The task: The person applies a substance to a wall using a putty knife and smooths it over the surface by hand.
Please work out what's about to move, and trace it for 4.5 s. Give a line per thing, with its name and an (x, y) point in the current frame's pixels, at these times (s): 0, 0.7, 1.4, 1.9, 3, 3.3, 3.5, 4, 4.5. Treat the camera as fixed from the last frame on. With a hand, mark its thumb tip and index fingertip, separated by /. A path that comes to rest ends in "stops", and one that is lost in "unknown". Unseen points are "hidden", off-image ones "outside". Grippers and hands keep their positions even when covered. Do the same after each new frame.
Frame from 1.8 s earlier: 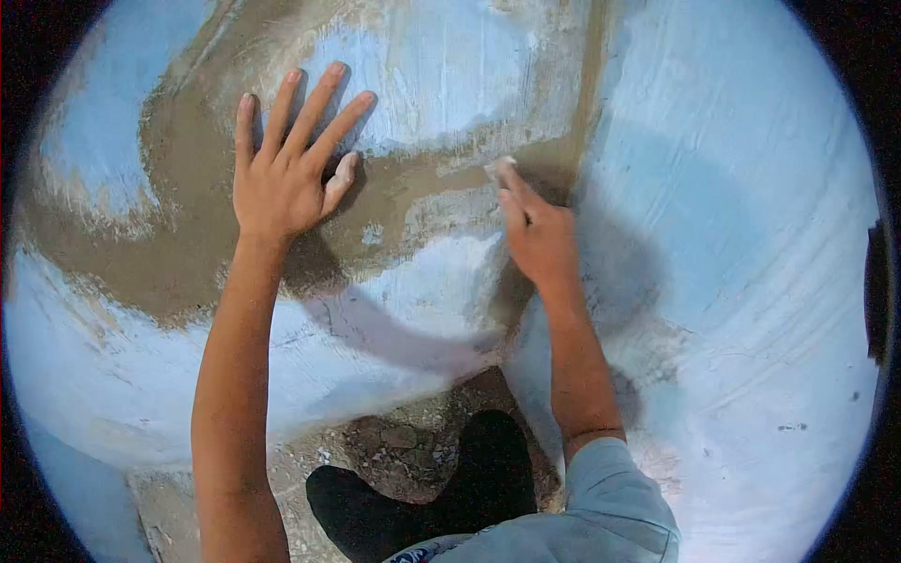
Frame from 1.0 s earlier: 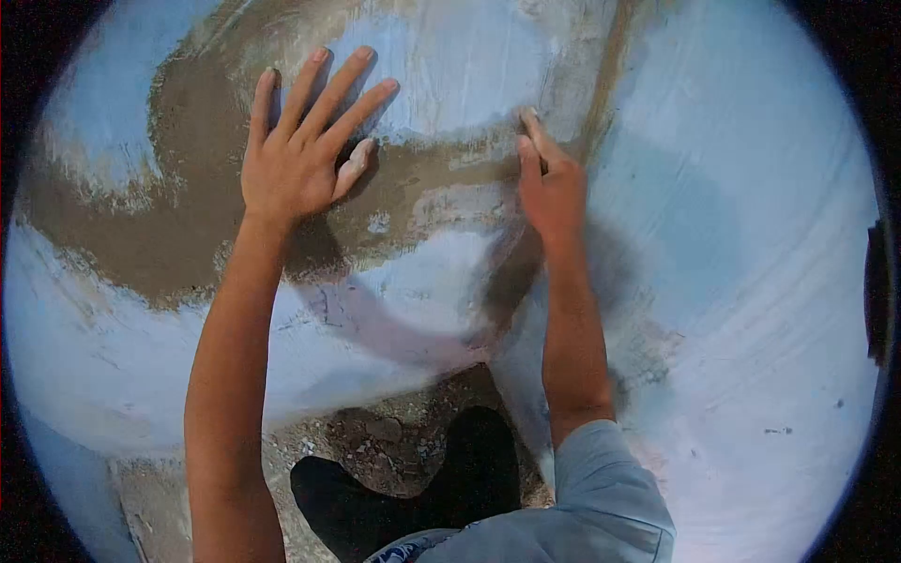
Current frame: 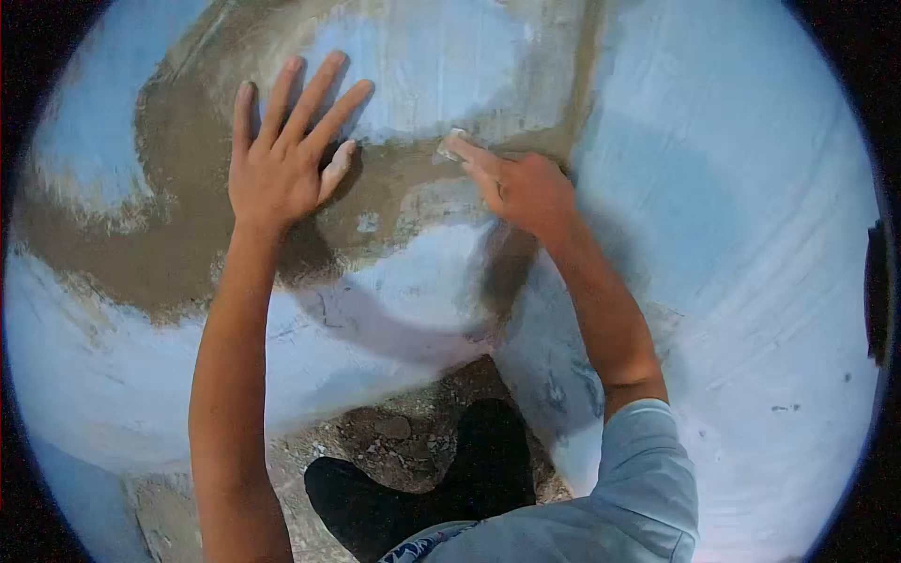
putty knife with wooden handle: (479, 159) (476, 172) (468, 165) (466, 169) (445, 158) (416, 149) (478, 160) (435, 147) (483, 165)
right hand: (485, 173)/(464, 143) (476, 188)/(449, 161) (473, 182)/(447, 159) (462, 187)/(438, 166) (444, 177)/(424, 149) (422, 176)/(402, 150) (455, 173)/(435, 151) (436, 168)/(419, 140) (464, 176)/(444, 155)

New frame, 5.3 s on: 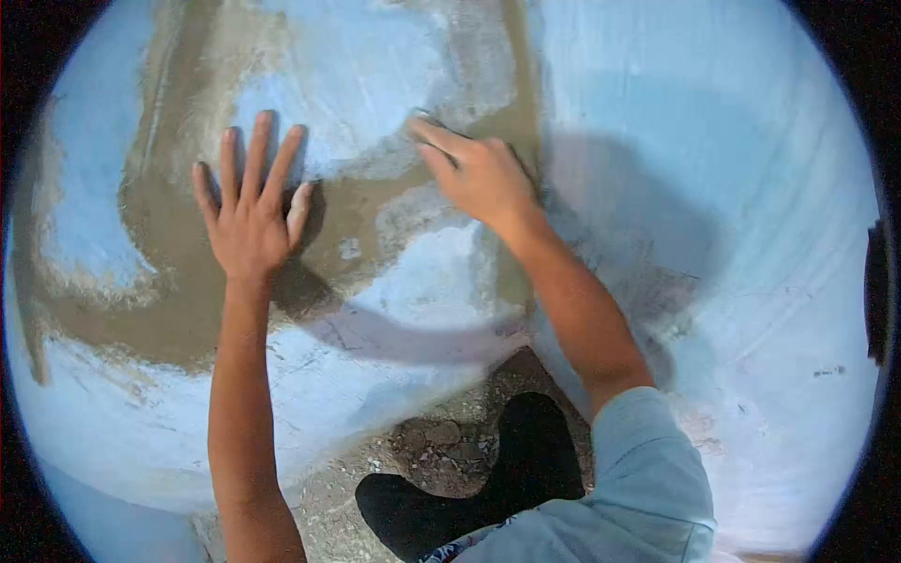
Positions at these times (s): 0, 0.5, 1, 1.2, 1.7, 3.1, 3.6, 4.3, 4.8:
putty knife with wooden handle: (445, 144) (507, 131) (518, 35) (584, 306) (608, 432) (485, 423) (458, 378) (434, 320) (408, 266)
left hand: (300, 179)/(295, 128) (303, 179)/(296, 127) (304, 179)/(299, 128) (313, 175)/(315, 120) (512, 208)/(530, 161) (273, 276)/(267, 236) (119, 193)/(100, 155) unknown
right hand: (436, 152)/(430, 128) (488, 127)/(481, 103) (498, 26)/(494, 8) (567, 286)/(563, 254) (599, 439)/(600, 420) (495, 441)/(493, 419) (477, 383)/(478, 361) (431, 327)/(430, 326) (387, 259)/(392, 243)

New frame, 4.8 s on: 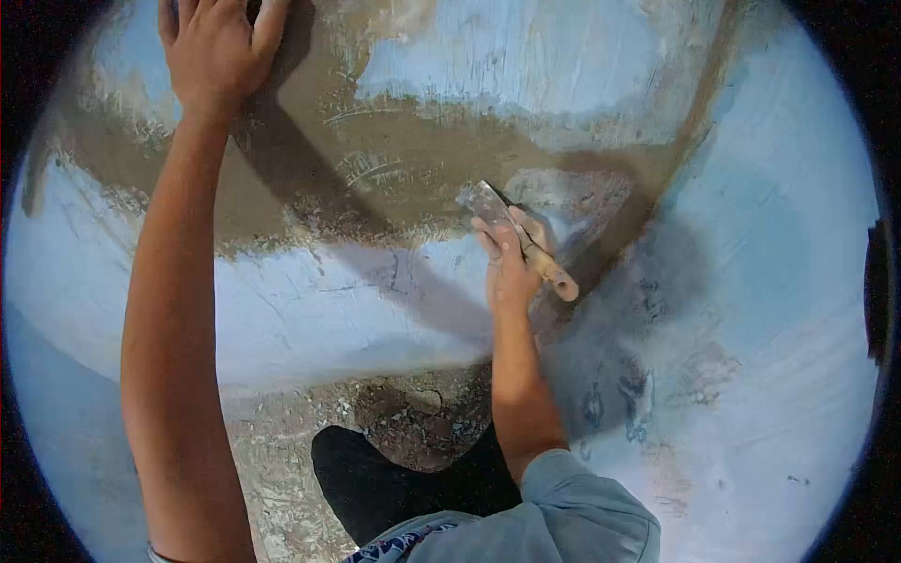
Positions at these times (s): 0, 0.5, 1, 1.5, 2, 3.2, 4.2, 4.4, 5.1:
putty knife with wooden handle: (518, 239) (496, 252) (482, 305) (426, 402) (455, 374) (475, 223) (481, 215) (475, 214) (463, 235)
right hand: (503, 223)/(509, 209) (491, 241)/(497, 222) (458, 295)/(461, 280) (419, 442)/(418, 376) (450, 377)/(462, 341) (462, 228)/(481, 193) (466, 221)/(480, 187) (464, 211)/(477, 177) (455, 238)/(464, 204)

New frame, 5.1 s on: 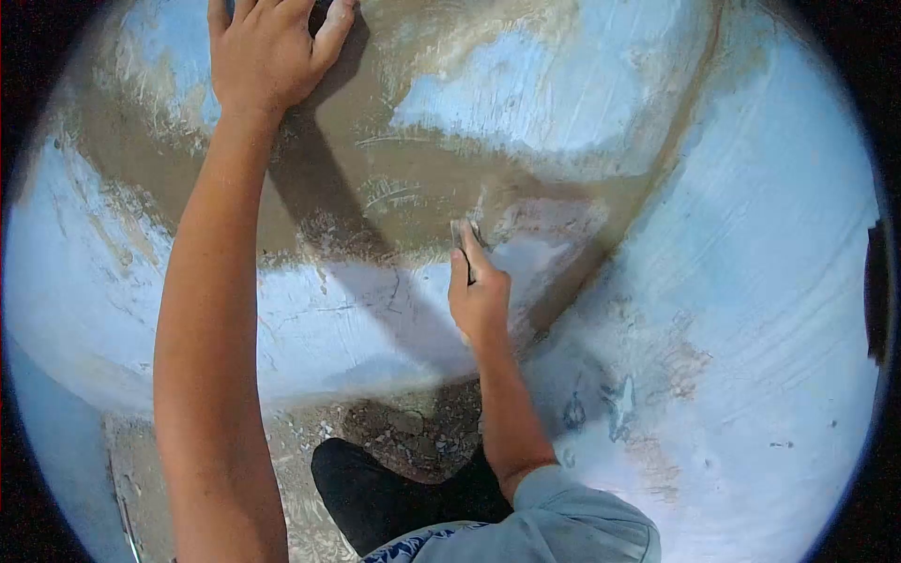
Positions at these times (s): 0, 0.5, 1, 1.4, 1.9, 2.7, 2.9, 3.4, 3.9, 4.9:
putty knife with wooden handle: (467, 256) (473, 235) (470, 265) (466, 245) (468, 216) (485, 258) (479, 224) (476, 252) (471, 244) (481, 267)
right hand: (460, 259)/(468, 228) (461, 238)/(472, 204) (459, 250)/(466, 220) (456, 240)/(460, 206) (460, 217)/(466, 183) (473, 253)/(477, 222) (469, 231)/(474, 202) (460, 244)/(463, 212) (458, 243)/(460, 210) (463, 269)/(462, 235)

